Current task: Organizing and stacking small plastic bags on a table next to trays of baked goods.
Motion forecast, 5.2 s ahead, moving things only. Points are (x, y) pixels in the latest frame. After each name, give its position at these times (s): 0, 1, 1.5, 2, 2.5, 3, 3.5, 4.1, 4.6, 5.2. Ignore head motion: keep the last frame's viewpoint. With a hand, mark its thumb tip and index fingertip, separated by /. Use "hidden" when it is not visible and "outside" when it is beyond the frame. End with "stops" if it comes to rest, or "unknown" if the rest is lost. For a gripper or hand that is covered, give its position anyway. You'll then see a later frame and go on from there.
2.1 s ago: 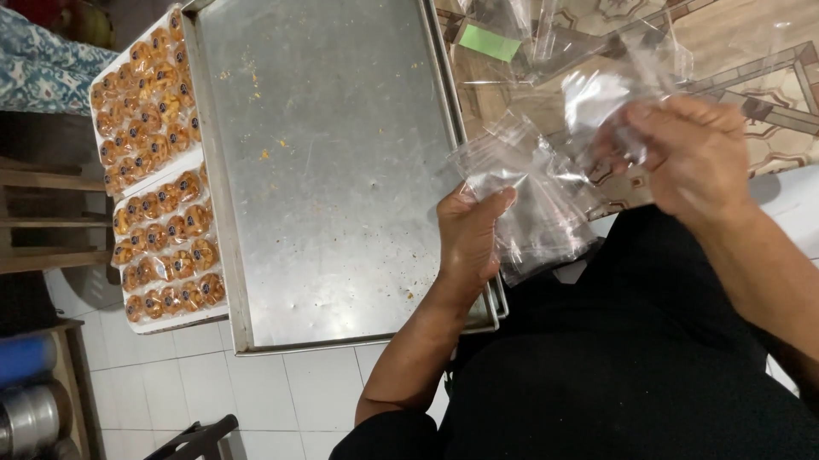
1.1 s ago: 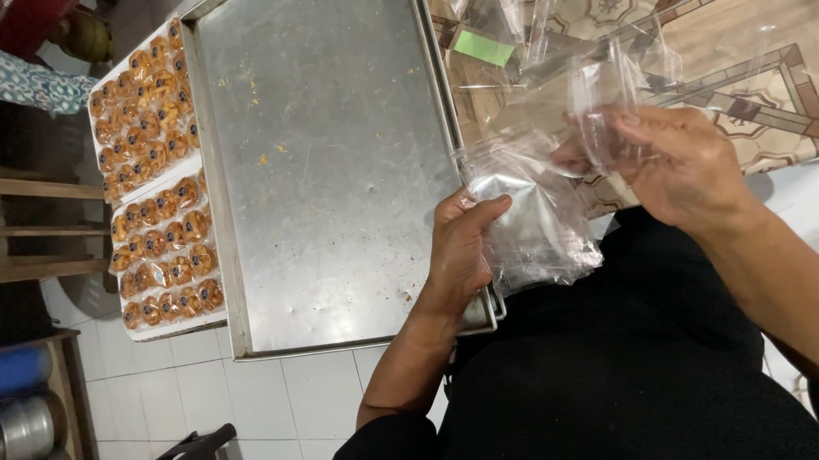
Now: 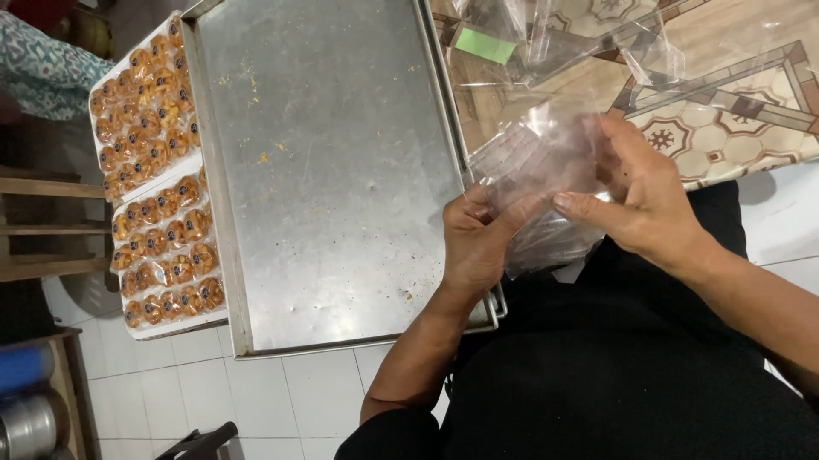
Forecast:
stack of clear plastic bags: (537, 204) (541, 205) (540, 194) (509, 185) (527, 185) (519, 170) (504, 163) (492, 164) (500, 158) (491, 157)
few small clear plastic bags: (553, 156) (564, 166) (555, 159) (565, 132) (529, 143) (544, 139) (548, 163) (567, 98) (574, 100) (574, 100)
left hand: (535, 201)/(530, 188) (524, 190)/(516, 181) (526, 179)/(515, 180) (496, 172)/(492, 175) (496, 167)/(485, 204) (520, 167)/(516, 150) (477, 158)/(483, 184) (464, 149)/(471, 158) (467, 144)/(477, 159) (481, 145)/(498, 166)
right hand: (559, 198)/(575, 121) (612, 154)/(621, 141) (592, 142)/(604, 136) (611, 123)/(621, 123) (559, 153)/(555, 142) (566, 166)/(560, 154) (575, 140)/(577, 128) (601, 106)/(598, 102) outside (513, 172)/(519, 104)

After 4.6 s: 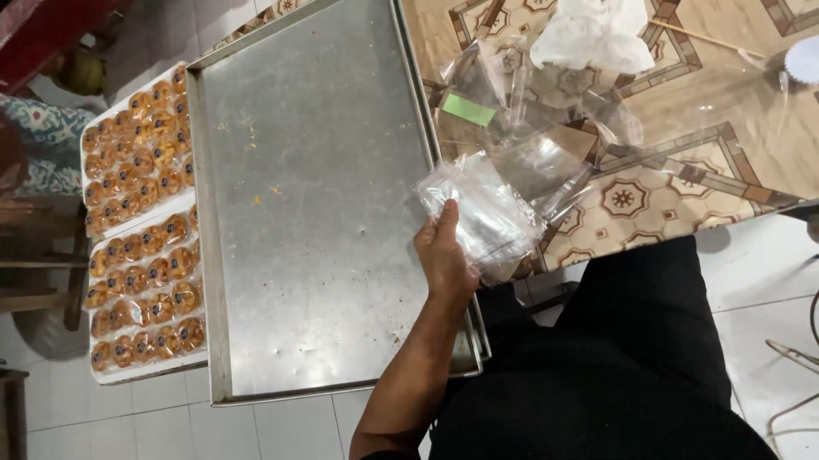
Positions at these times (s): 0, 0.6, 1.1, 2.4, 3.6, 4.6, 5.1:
stack of clear plastic bags: (479, 215) (471, 217) (491, 257) (467, 275) (478, 268) (463, 268) (464, 257)
few small clear plastic bags: (548, 169) (548, 169) (548, 169) (548, 169) (523, 170) (475, 242) hidden
left hand: (449, 202)/(458, 215) (462, 206)/(478, 225) (461, 234)/(456, 248) (425, 255)/(462, 243) (472, 287)/(450, 302) (441, 276)/(497, 253) (451, 270)/(515, 243)
right hand: (559, 94)/(599, 13) (491, 230)/(494, 172) (509, 247)/(517, 251) (520, 281)/(512, 251) (542, 195)/(522, 175) (502, 345)/(473, 284) (490, 336)/(463, 268)

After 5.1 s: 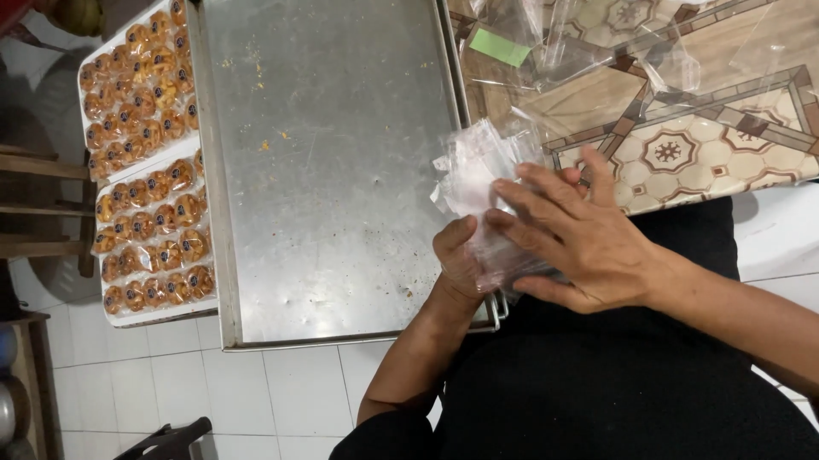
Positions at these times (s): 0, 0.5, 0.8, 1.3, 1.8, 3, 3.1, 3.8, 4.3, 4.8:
stack of clear plastic bags: (493, 202) (489, 207) (513, 231) (481, 230) (479, 230) (501, 193) (505, 189) (479, 173) (529, 182) (539, 176)
loose bunch of clear plastic bags: (522, 19) (522, 19) (522, 19) (522, 19) (526, 8) (566, 135) (562, 147) (564, 149) (580, 142) (572, 120)
left hand: (477, 216)/(547, 192) (477, 212)/(541, 195) (512, 277)/(526, 226) (468, 241)/(513, 180) (471, 225)/(509, 178) (466, 171)/(503, 136) (480, 175)/(498, 133) (440, 153)/(465, 146) (491, 146)/(496, 142) (543, 169)/(525, 173)
right hand: (517, 286)/(493, 211) (520, 291)/(493, 235) (531, 225)/(534, 155) (552, 83)/(562, 48) (554, 14)/(550, 27) (603, 122)/(602, 126) (583, 145)/(585, 155) (616, 149)/(603, 137) (609, 124)/(598, 136) (582, 131)/(583, 115)

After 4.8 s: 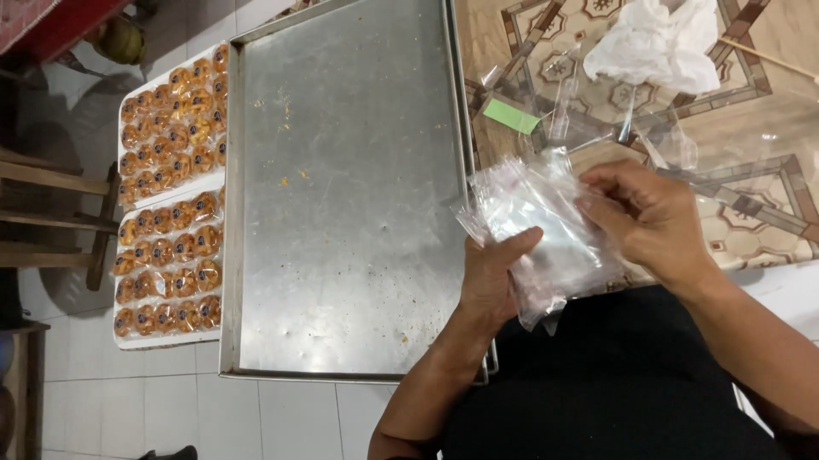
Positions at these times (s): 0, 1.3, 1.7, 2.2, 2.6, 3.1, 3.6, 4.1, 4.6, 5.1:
stack of clear plastic bags: (537, 240) (542, 251) (553, 263) (540, 255) (524, 246) (558, 251) (548, 244) (514, 238) (554, 260) (561, 257)
loose bunch of clear plastic bags: (563, 211) (564, 218) (558, 218) (579, 176) (598, 191) (580, 200) (627, 159) (732, 142) (600, 210) (738, 191)
left hand: (542, 234)/(525, 236) (538, 239)/(522, 233) (554, 256)/(534, 261) (532, 247)/(522, 256) (510, 231)/(502, 241) (558, 230)/(545, 237) (539, 228)/(525, 237) (509, 224)/(491, 211) (542, 241)/(535, 223) (505, 229)/(505, 247)
right hand: (578, 203)/(579, 189) (579, 201)/(574, 173) (580, 190)/(570, 193) (621, 165)/(613, 162) (638, 171)/(634, 171) (607, 173)/(624, 201) (683, 140)/(671, 142) (781, 157)/(765, 159) (611, 222)/(616, 213) (781, 189)/(779, 182)

